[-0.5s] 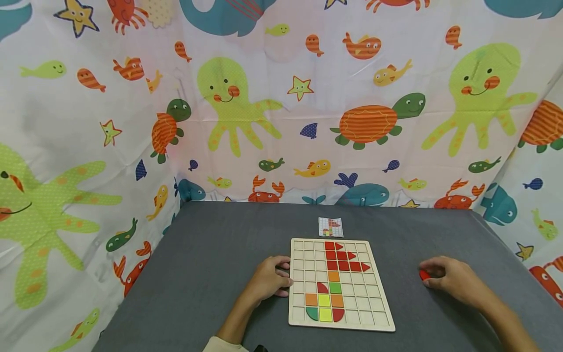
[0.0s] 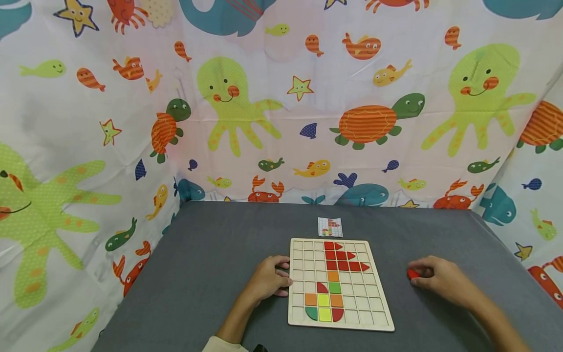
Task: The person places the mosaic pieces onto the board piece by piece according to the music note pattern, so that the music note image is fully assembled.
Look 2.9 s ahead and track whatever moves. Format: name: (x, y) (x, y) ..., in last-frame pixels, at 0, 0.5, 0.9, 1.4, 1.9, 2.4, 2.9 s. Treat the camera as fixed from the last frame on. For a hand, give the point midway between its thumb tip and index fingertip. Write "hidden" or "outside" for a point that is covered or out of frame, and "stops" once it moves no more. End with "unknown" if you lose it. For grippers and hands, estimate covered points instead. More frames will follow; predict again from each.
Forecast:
red quarter-circle mosaic piece: (413, 274) (382, 272) (359, 271) (336, 276) (319, 281) (312, 284) (310, 287)
right hand: (409, 272) (377, 272) (356, 273) (333, 277) (316, 281) (309, 285) (309, 285)

